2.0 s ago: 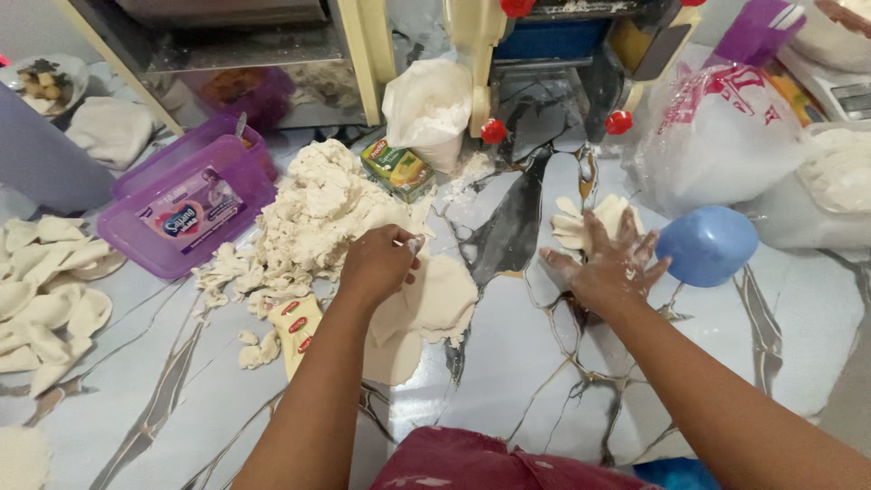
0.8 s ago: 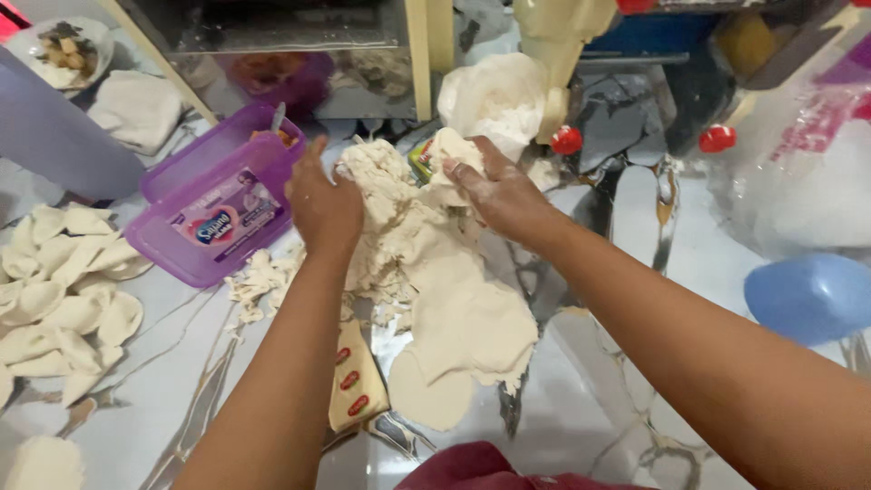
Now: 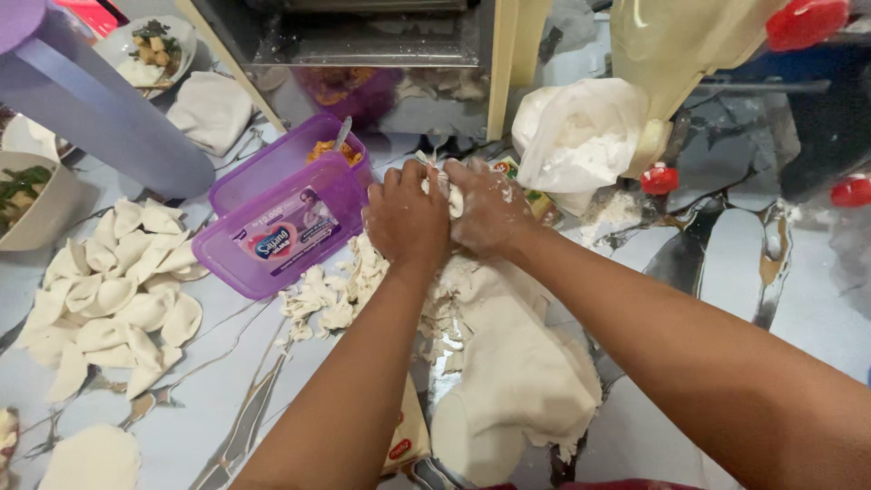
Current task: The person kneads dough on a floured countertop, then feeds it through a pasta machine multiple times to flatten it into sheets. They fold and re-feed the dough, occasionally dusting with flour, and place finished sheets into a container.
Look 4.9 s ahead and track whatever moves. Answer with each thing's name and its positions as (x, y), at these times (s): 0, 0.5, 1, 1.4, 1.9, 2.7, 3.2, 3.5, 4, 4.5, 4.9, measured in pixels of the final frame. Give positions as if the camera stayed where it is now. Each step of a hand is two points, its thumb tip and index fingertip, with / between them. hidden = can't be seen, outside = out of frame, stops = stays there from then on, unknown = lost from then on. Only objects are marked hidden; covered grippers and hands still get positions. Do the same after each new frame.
piece of white dough: (449, 195) (471, 214) (773, 416) (740, 393) (759, 400) (735, 331) (768, 295) (756, 365) (747, 362) (745, 336) (731, 329)
left hand: (432, 171)/(419, 174) (425, 175)/(417, 173) (450, 184)/(430, 170) (620, 276)/(617, 260) (642, 328)/(645, 313) (682, 334)/(670, 319) (723, 308)/(717, 287) (768, 302)/(756, 291) (730, 261)/(725, 262) (684, 276)/(681, 271) (624, 269)/(624, 268)
right hand: (450, 235)/(447, 176) (469, 238)/(470, 195) (692, 348)/(735, 340) (686, 353)/(714, 345) (712, 319)/(718, 344) (673, 317)/(717, 319) (830, 226)/(737, 255) (737, 312)/(732, 319) (694, 346)/(707, 318) (686, 309)/(710, 319) (671, 307)/(717, 252)

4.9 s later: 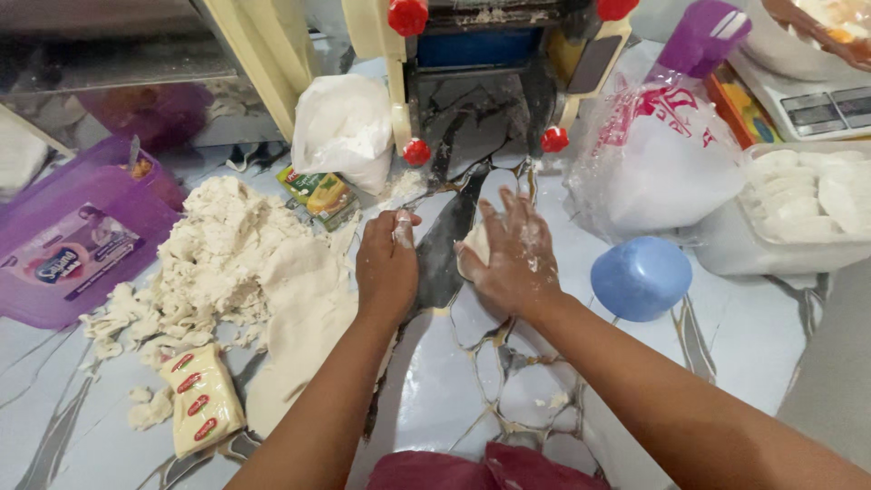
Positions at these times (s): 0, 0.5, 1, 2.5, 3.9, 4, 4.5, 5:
piece of white dough: (478, 248) (489, 220) (486, 235) (483, 251) (503, 253) (501, 253) outside outside
left hand: (404, 218)/(413, 221) (410, 211)/(418, 217) (416, 188)/(422, 188) (316, 196)/(324, 173) (413, 222)/(418, 216) (419, 217)/(424, 208) outside outside
right hand: (460, 247)/(488, 199) (472, 221)/(495, 213) (460, 246)/(483, 186) (376, 135)/(378, 132) (501, 274)/(526, 227) (508, 275)/(525, 230) (582, 0)/outside outside

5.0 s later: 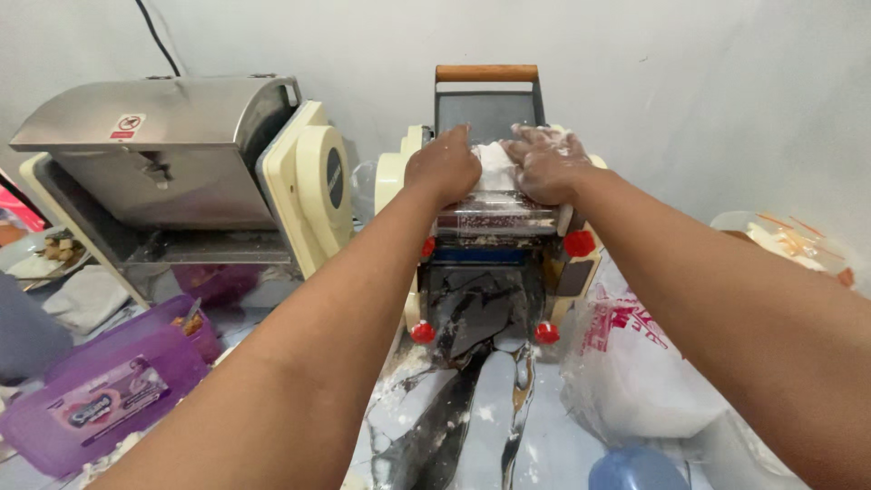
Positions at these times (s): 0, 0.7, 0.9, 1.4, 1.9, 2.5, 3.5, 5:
piece of white dough: (494, 166) (500, 180) (498, 177) (497, 178) (496, 256) (492, 267) (482, 267) (484, 364)
left hand: (466, 155)/(465, 127) (494, 190)/(485, 183) (494, 196)/(484, 179) (492, 199)/(474, 161) (494, 175)/(477, 169) (483, 195)/(475, 198) (420, 321)/(434, 354) (450, 461)/(459, 459)
right hand: (508, 171)/(501, 140) (526, 198)/(509, 163) (513, 198)/(503, 154) (510, 186)/(498, 153) (520, 190)/(502, 148) (521, 190)/(513, 178) (479, 295)/(479, 313) (520, 489)/(515, 479)

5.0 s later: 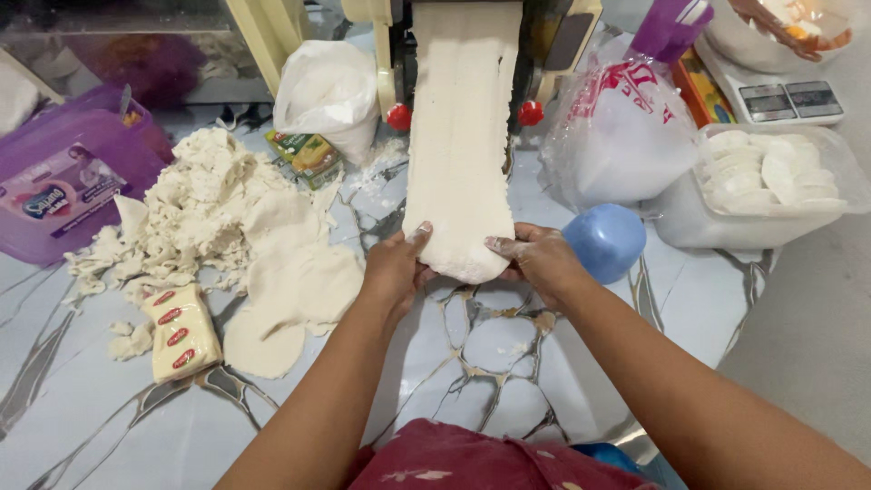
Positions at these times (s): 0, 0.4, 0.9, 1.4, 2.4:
piece of white dough: (460, 143) (454, 172) (458, 168) (450, 176) (450, 176)
blue plastic cup: (606, 242) (606, 242) (606, 242) (563, 236) (439, 205)
left hand: (428, 226)/(436, 228) (423, 259)/(426, 270) (453, 223)/(428, 180) (413, 188)/(408, 168) (373, 203)/(382, 197)
right hand: (492, 240)/(487, 237) (480, 268)/(491, 275) (517, 252)/(534, 248) (539, 247)/(578, 188) (427, 229)/(443, 171)

